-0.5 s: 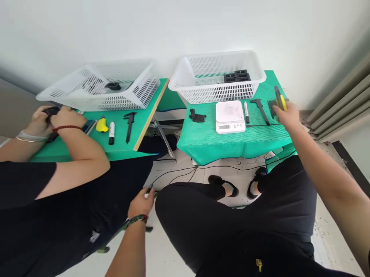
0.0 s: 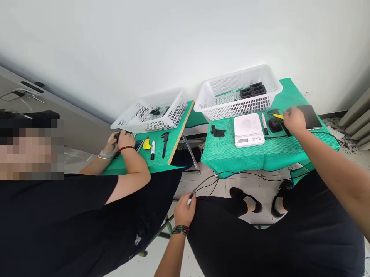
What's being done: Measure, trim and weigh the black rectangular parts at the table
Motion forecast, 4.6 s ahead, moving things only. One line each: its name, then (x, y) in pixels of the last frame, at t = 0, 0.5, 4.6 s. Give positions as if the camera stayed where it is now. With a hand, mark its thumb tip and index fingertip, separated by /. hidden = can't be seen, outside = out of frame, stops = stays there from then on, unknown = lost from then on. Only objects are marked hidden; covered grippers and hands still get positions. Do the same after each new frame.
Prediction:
yellow utility knife: (279, 116) (285, 123) hidden
white charger plug with black cable: (189, 201) (218, 197) (205, 173)
left hand: (192, 195)/(194, 194) (221, 194)/(222, 192) (202, 172)/(207, 169)
right hand: (283, 113)/(285, 112) (259, 157)/(255, 153) (212, 180)/(213, 180)

